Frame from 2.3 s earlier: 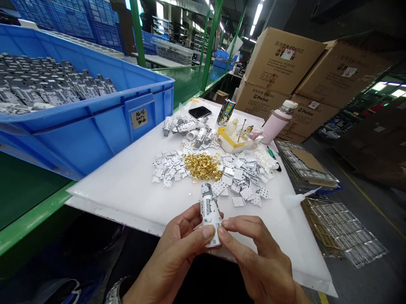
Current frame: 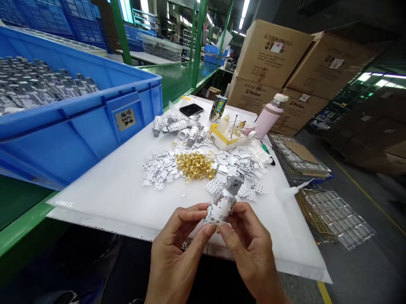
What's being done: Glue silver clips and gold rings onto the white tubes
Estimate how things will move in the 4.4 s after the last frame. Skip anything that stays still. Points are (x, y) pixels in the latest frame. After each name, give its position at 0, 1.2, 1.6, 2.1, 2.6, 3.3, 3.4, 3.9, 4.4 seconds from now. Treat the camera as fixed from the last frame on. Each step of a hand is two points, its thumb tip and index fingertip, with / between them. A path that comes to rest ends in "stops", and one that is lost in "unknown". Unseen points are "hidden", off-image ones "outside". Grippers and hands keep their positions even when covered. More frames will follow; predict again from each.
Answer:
white patterned tube with grey tip: (221, 205) (207, 199) (208, 199) stops
white plastic glue bottle: (285, 193) (292, 190) (295, 200) (281, 213) (275, 214) (276, 216) (277, 217) (279, 223) (292, 218)
left hand: (213, 221)/(208, 218) (197, 214)/(198, 208) (198, 214)/(201, 212) (202, 211)/(202, 216) (204, 212)/(204, 219) (204, 209)/(203, 220) (202, 208)/(203, 215) (204, 215)/(205, 216) (199, 218)/(203, 215)
right hand: (219, 224)/(221, 214) (292, 196)/(302, 191) (302, 195)/(292, 204) (280, 208)/(269, 206) (274, 208)/(264, 206) (271, 211)/(266, 206) (274, 211)/(267, 208) (275, 216)/(268, 213) (297, 209)/(283, 206)

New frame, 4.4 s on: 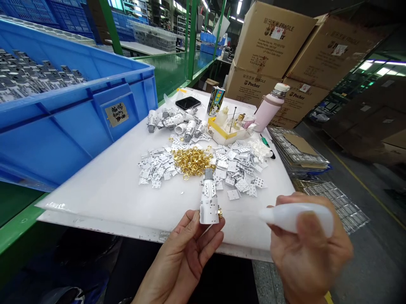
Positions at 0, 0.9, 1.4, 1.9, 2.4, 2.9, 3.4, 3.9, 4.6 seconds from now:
white patterned tube with grey tip: (209, 198) (131, 199) (128, 203) (135, 199) (174, 195) (182, 193) (192, 192) (210, 197) (207, 194)
white plastic glue bottle: (298, 218) (266, 199) (266, 199) (266, 199) (266, 199) (266, 199) (266, 199) (266, 199) hidden
small flat silver clip: hidden hidden hidden (154, 196) (200, 211) (209, 216) (210, 210) (224, 207) (220, 205)
left hand: (199, 216)/(202, 213) (126, 231)/(133, 205) (118, 235)/(127, 211) (127, 225)/(135, 207) (169, 219)/(176, 205) (180, 222)/(185, 209) (187, 212)/(188, 207) (203, 217)/(201, 218) (199, 210)/(201, 212)
right hand: (303, 207)/(287, 203) (306, 189)/(309, 180) (156, 188)/(158, 190) (160, 195)/(159, 198) (200, 218)/(202, 209) (212, 218)/(209, 213) (217, 221)/(208, 208) (228, 215)/(226, 212) (225, 211)/(221, 211)

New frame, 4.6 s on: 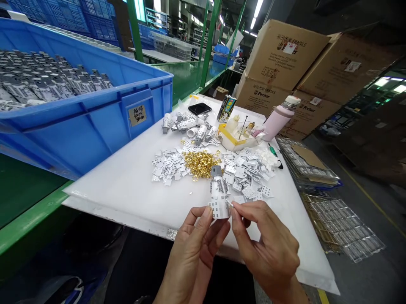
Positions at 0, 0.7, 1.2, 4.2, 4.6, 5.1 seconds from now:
white plastic glue bottle: hidden hidden hidden (266, 206) (287, 203) (307, 217)
right hand: (235, 212)/(232, 211) (232, 215)/(227, 212) (233, 216)/(230, 217) (280, 210)/(266, 199) (288, 209)/(285, 199) (328, 205)/(305, 211)

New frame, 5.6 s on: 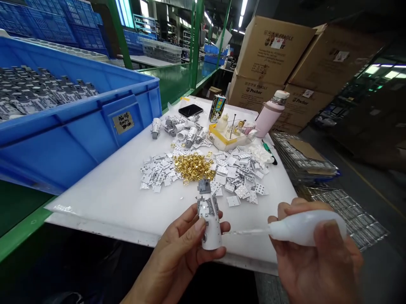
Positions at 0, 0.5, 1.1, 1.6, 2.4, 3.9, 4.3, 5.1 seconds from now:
white plastic glue bottle: (304, 228) (294, 236) (291, 239) (289, 241) (296, 249) (293, 177) (287, 179) (287, 179)
white patterned tube with grey tip: (209, 217) (207, 219) (209, 220) (209, 220) (209, 219) (194, 217) (173, 213) (180, 215)
left hand: (211, 217)/(216, 204) (206, 213)/(218, 205) (207, 216)/(220, 208) (207, 216)/(220, 208) (211, 212)/(223, 207) (194, 215)/(200, 206) (174, 212)/(183, 204) (183, 210)/(191, 200)
right hand: (322, 215)/(294, 215) (308, 224)/(287, 223) (292, 229)/(282, 226) (286, 229)/(277, 228) (292, 238)/(280, 231) (291, 173)/(291, 175) (292, 178)/(293, 174) (218, 175)/(215, 179)

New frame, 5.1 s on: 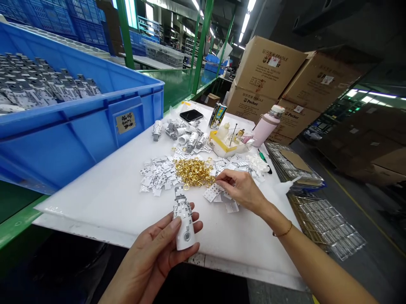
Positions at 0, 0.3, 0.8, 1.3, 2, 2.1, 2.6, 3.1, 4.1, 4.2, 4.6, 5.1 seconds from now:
white patterned tube with grey tip: (183, 220) (181, 219) (196, 216) (205, 219) (216, 228) (217, 229) (213, 230) (209, 222) (200, 216) (199, 216) (195, 217) (198, 214)
small gold ring: (214, 179) (213, 176) (234, 199) (237, 213) (237, 220) (235, 221) (234, 229) (223, 238) (217, 230) (213, 232) (198, 239) hidden
thin dark metal pick tool: (233, 135) (233, 135) (233, 135) (233, 135) (233, 135) (233, 135) (233, 135) (233, 135) (233, 135) (233, 135) (233, 135) (250, 151)
left hand: (187, 215)/(194, 206) (186, 216)/(192, 206) (199, 209)/(210, 207) (208, 214)/(218, 207) (218, 219)/(230, 210) (220, 222)/(232, 213) (217, 222)/(226, 213) (214, 228)/(213, 211) (210, 220)/(207, 210) (207, 217)/(207, 208) (195, 211)/(196, 201) (212, 227)/(202, 200)
right hand: (220, 182)/(216, 185) (219, 179)/(216, 183) (237, 199)/(233, 192) (239, 219)/(241, 211) (237, 216)/(233, 214) (236, 219)/(232, 217) (236, 239)/(231, 223) (228, 249)/(220, 237) (219, 239)/(215, 226) (226, 221)/(222, 209) (236, 125)/(238, 127) (267, 132)/(269, 143)

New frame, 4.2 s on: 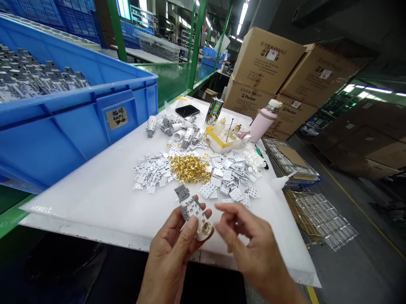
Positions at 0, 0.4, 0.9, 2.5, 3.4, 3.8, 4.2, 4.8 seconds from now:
white plastic glue bottle: (280, 182) (280, 182) (280, 182) (280, 182) (289, 217) (288, 234) (284, 234) (284, 239)
white patterned tube with grey tip: (193, 213) (188, 214) (191, 211) (196, 217) (206, 225) (207, 229) stops
small gold ring: (207, 228) (191, 235) hidden (192, 242) (200, 248) (200, 253) stops
thin dark metal pick tool: (229, 130) (229, 131) (243, 146) (233, 131) stops
left hand: (200, 213)/(201, 204) (187, 208)/(190, 197) (205, 224)/(197, 196) (196, 209)/(193, 199) (211, 214)/(210, 212) (214, 215)/(207, 214) (214, 216)/(210, 216) (213, 218)/(209, 218)
right hand: (220, 217)/(216, 206) (232, 120)/(234, 122) (261, 126)/(263, 137) (326, 165)/(335, 157) (292, 211)/(280, 211) (287, 224)/(274, 224) (277, 227)/(268, 230) (272, 229)/(266, 228)

